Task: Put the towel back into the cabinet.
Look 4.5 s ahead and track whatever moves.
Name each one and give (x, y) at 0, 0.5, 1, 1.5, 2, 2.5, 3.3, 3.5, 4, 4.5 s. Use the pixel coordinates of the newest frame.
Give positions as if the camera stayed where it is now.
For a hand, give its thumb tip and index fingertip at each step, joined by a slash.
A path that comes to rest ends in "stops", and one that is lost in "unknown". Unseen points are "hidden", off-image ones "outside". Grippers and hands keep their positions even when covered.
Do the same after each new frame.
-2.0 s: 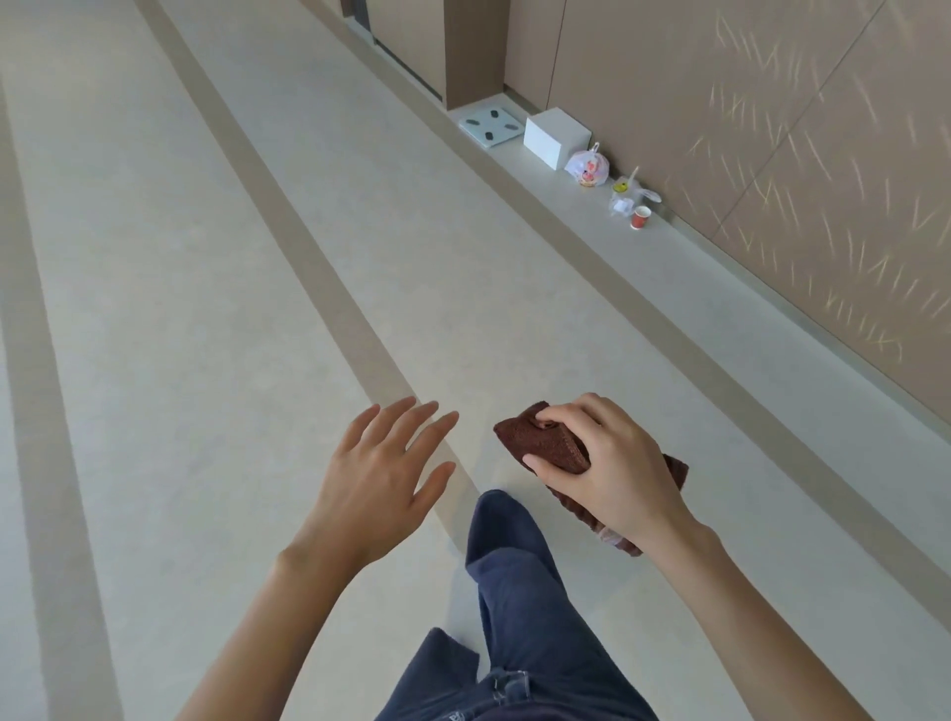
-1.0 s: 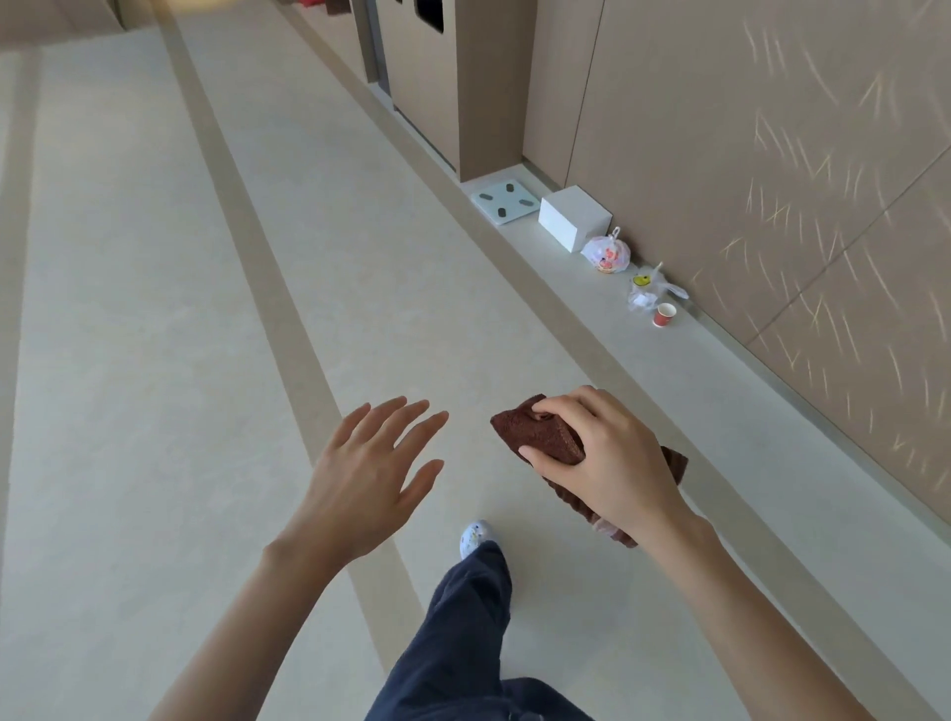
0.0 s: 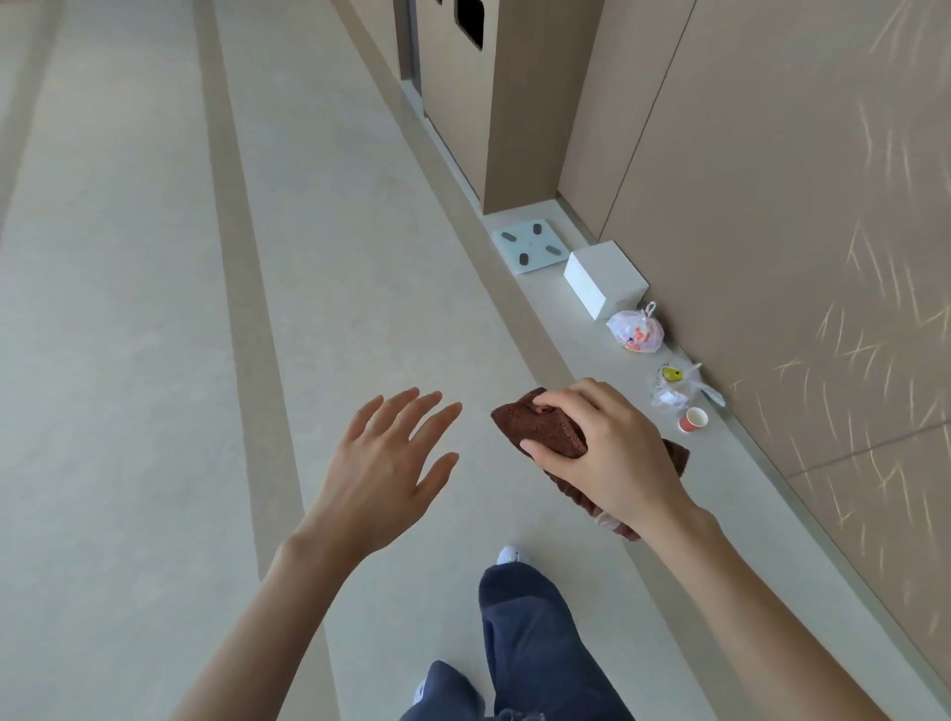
brown towel: (581, 452) (601, 282) (496, 157) (432, 89) (429, 17) outside outside outside outside outside
left hand: (451, 450)/(449, 412) (502, 283)/(494, 264) (416, 152)/(417, 147) (362, 83)/(367, 86) (379, 13)/(382, 18) outside outside outside outside outside
right hand: (528, 440)/(540, 406) (558, 278)/(565, 254) (464, 154)/(471, 136) (404, 85)/(414, 75) (407, 15)/(413, 4) outside outside outside outside outside

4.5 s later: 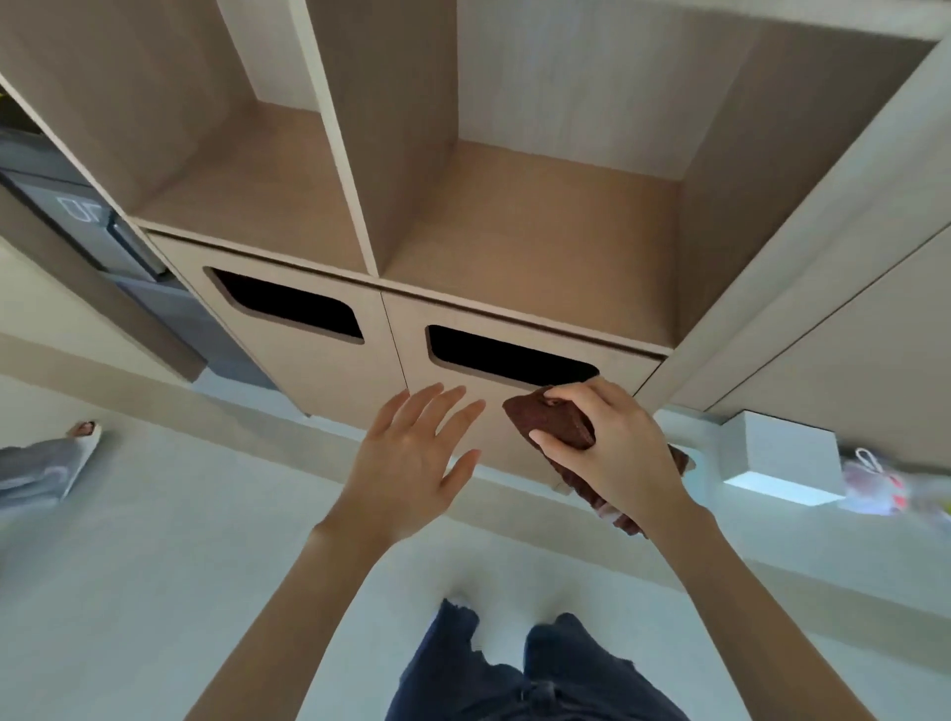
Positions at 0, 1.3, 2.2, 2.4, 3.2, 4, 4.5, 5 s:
brown towel: (588, 450) (585, 285) (562, 294) (562, 294) (550, 286) (546, 290) (554, 296) (554, 290)
left hand: (473, 447)/(468, 410) (507, 310)/(516, 285) (510, 309)/(519, 289) (526, 301)/(540, 268) (505, 289)/(515, 289) (528, 286)/(541, 264) (538, 306)/(562, 285) (556, 291)/(554, 264)
right hand: (538, 432)/(551, 400) (550, 270)/(563, 257) (577, 300)/(586, 292) (583, 310)/(587, 284) (587, 308)/(585, 285) (571, 304)/(582, 292) (598, 277)/(602, 292) (582, 276)/(597, 270)

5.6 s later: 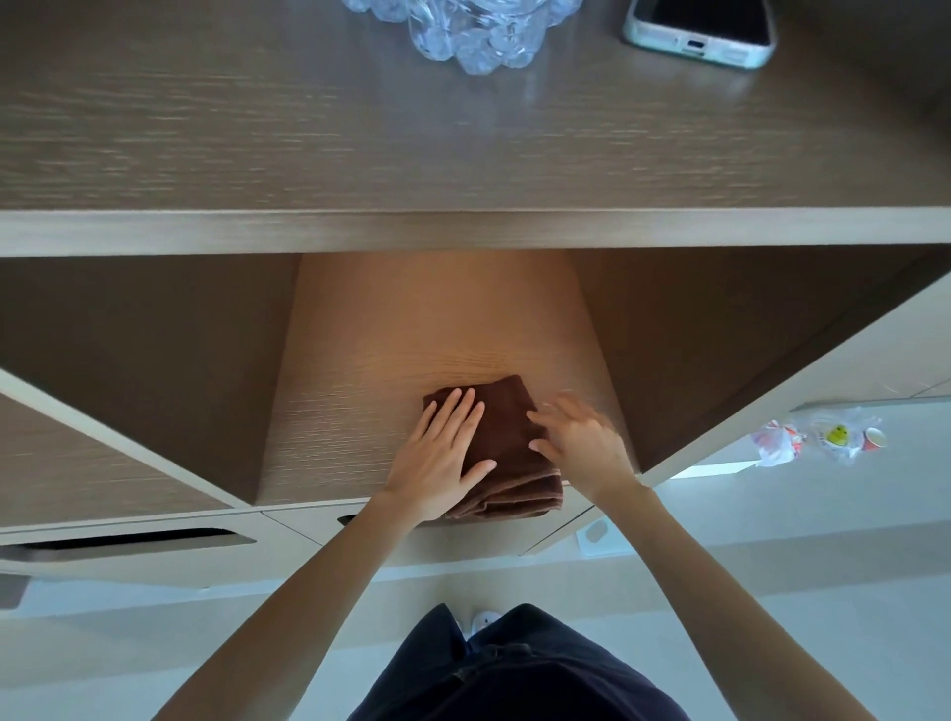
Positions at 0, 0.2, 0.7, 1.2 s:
brown towel: (495, 447) (493, 445) (511, 435) (515, 409)
left hand: (492, 457)/(477, 399) (470, 460)/(462, 402) (494, 445)/(506, 403) (494, 476)/(493, 424)
right hand: (533, 438)/(526, 407) (537, 487)/(519, 454) (523, 473)/(525, 448) (551, 454)/(545, 417)

